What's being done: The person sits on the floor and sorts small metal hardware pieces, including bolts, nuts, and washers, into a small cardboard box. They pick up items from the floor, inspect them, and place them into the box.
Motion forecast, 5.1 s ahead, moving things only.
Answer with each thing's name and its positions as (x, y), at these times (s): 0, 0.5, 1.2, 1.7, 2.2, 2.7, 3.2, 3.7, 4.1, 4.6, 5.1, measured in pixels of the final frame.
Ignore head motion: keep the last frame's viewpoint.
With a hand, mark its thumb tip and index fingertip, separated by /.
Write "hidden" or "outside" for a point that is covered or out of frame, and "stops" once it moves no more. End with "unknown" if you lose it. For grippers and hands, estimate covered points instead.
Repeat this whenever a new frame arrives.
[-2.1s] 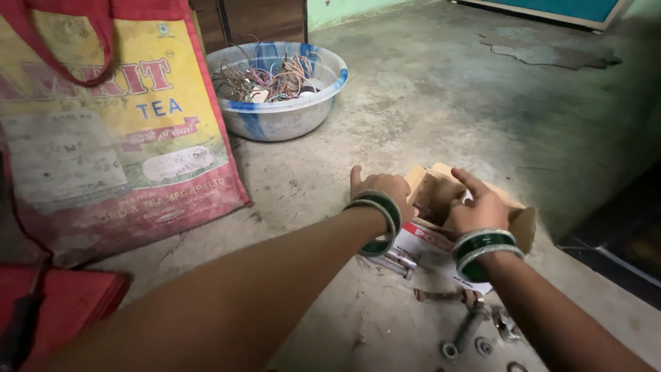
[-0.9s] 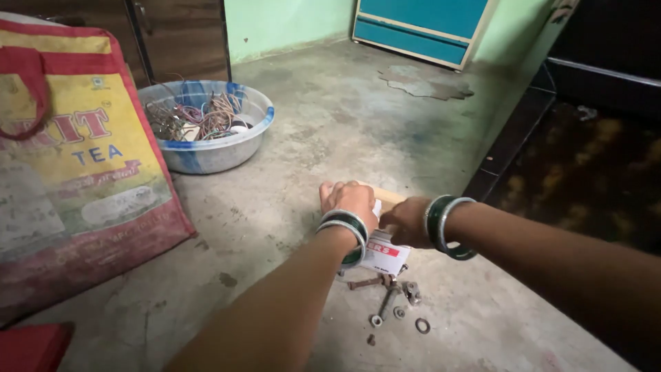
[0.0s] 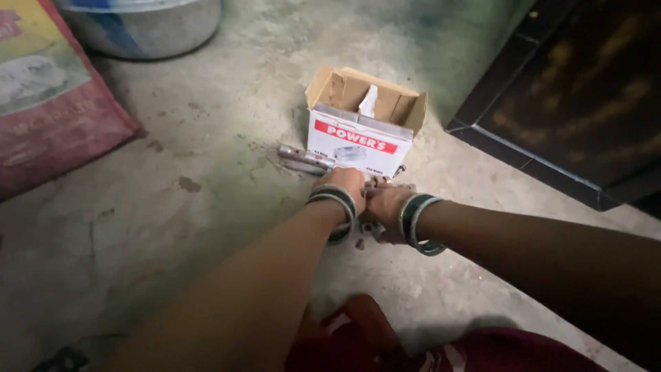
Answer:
left hand: (357, 199)/(359, 194) (361, 203)/(349, 198) (344, 169)/(349, 176) (361, 87)/(345, 101) (413, 67)/(400, 66) (388, 140)/(364, 103) (392, 139)/(376, 114) (393, 139)/(374, 108) (379, 149)/(386, 134) (370, 206)/(382, 192) (359, 259)/(362, 242)
right hand: (383, 239)/(367, 221) (371, 239)/(365, 219) (353, 205)/(358, 181) (365, 122)/(380, 102) (416, 85)/(412, 68) (397, 107)/(396, 100) (399, 128)/(399, 119) (396, 129)/(399, 122) (390, 139)/(392, 117) (391, 201)/(388, 167) (371, 263)/(370, 225)

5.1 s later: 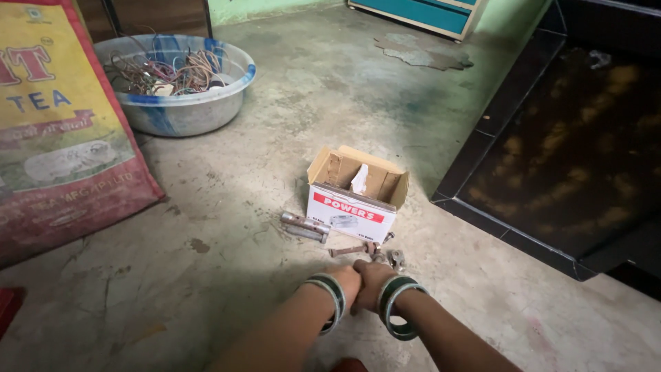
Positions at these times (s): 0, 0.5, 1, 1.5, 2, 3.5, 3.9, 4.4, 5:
left hand: (347, 310)/(351, 292) (361, 317)/(362, 296) (393, 239)/(400, 210) (365, 202)/(373, 174) (376, 195)/(359, 185) (381, 233)/(401, 198) (386, 278)/(417, 259) (385, 287)/(388, 268) (396, 196)/(395, 197)
right hand: (356, 311)/(356, 275) (368, 314)/(368, 282) (389, 225)/(379, 211) (390, 179)/(392, 175) (379, 198)/(388, 184) (399, 246)/(403, 208) (400, 281)/(403, 282) (407, 283)/(408, 275) (402, 193)/(400, 196)

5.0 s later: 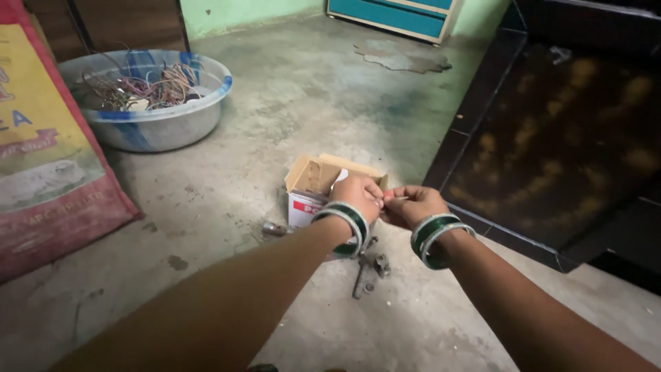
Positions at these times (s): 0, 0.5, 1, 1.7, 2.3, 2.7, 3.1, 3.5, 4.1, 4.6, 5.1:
left hand: (380, 199)/(380, 199) (355, 229)/(354, 205) (345, 241)/(353, 197) (361, 266)/(381, 251) (345, 274)/(364, 262) (347, 272)/(362, 262) (344, 271)/(362, 263) (345, 272)/(360, 261) (344, 271)/(362, 262) (355, 221)/(367, 212) (370, 208)/(368, 205)
right hand: (387, 196)/(385, 198) (385, 177)/(388, 180) (385, 189)/(385, 184) (367, 279)/(379, 270) (372, 278)/(378, 270) (377, 275)/(378, 272) (375, 275)/(378, 270) (380, 274)/(380, 268) (368, 286)/(374, 274) (390, 212)/(387, 208) (369, 196)/(365, 187)

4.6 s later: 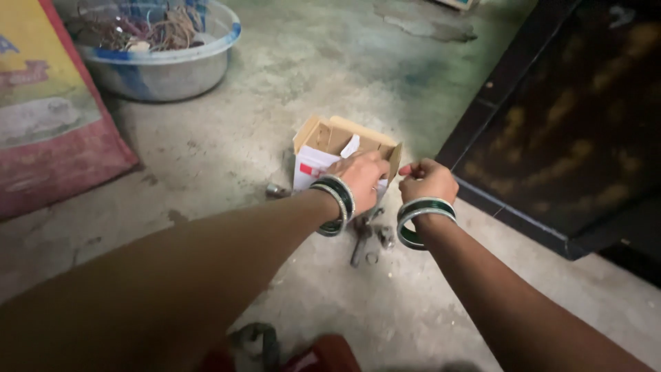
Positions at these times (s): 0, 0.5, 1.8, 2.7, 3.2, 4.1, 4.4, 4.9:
small white POWER'S cardboard box: (343, 160) (343, 160) (343, 160) (343, 160) (343, 160) (364, 140) (365, 138) (361, 102)
left hand: (372, 186)/(385, 177) (386, 173)/(383, 171) (410, 150)/(389, 123) (450, 127)/(442, 97) (372, 99)/(396, 87) (331, 118)/(329, 115) (342, 114)/(339, 114) (337, 88)/(328, 84)
right hand: (409, 180)/(405, 174) (387, 160)/(384, 150) (415, 118)/(414, 102) (456, 106)/(469, 80) (397, 104)/(402, 91) (395, 138)/(392, 129) (402, 135)/(392, 123) (400, 97)/(398, 94)

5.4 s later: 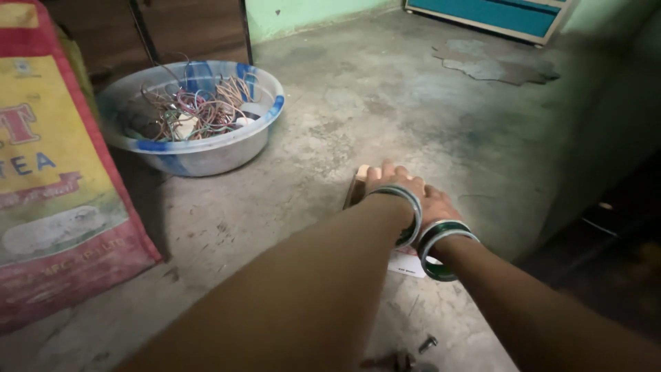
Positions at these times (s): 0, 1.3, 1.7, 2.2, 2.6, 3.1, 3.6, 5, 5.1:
small white POWER'S cardboard box: (393, 227) (393, 241) stops
short steel bolt: (428, 344) hidden (420, 344) (423, 307) (468, 204) (441, 184) (416, 166) hidden hidden
left hand: (414, 215)/(411, 183) (400, 316)/(392, 309) (401, 313)/(392, 310) (405, 279)/(394, 283) (452, 192)/(449, 203) (441, 143)/(442, 143) (408, 140)/(404, 148) (383, 219)/(363, 172) (387, 209)/(371, 168)
right hand: (397, 223)/(406, 192) (429, 365)/(418, 331) (444, 359)/(423, 343) (435, 317)/(435, 311) (456, 206)/(453, 203) (455, 147)/(449, 144) (414, 144)/(409, 154) (376, 194)/(376, 193) (379, 188)/(377, 188)

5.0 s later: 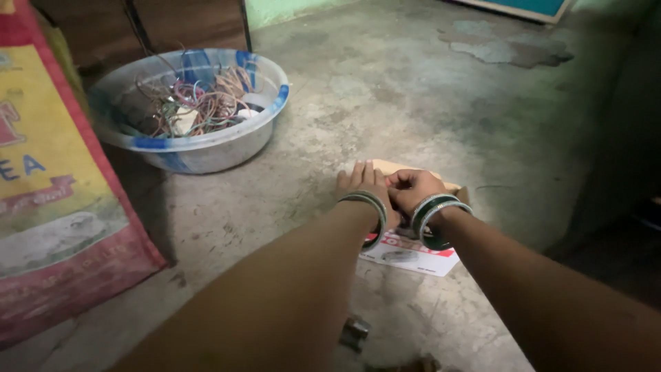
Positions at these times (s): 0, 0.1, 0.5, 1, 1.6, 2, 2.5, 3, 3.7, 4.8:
silver metal clamp fitting: outside outside outside outside outside (463, 352) (460, 264) (456, 166) hidden hidden
left hand: (397, 216)/(374, 167) (402, 206)/(383, 162) (431, 233)/(422, 207) (476, 350)/(469, 307) outside outside outside/(435, 334) (456, 182)/(442, 164) (407, 166)/(405, 157) (367, 198)/(366, 171)
right hand: (389, 190)/(388, 189) (393, 183)/(390, 184) (431, 231)/(427, 221) (443, 341)/(435, 321) outside outside outside/(458, 337) (447, 154)/(436, 156) (411, 150)/(405, 155) (367, 190)/(359, 191)

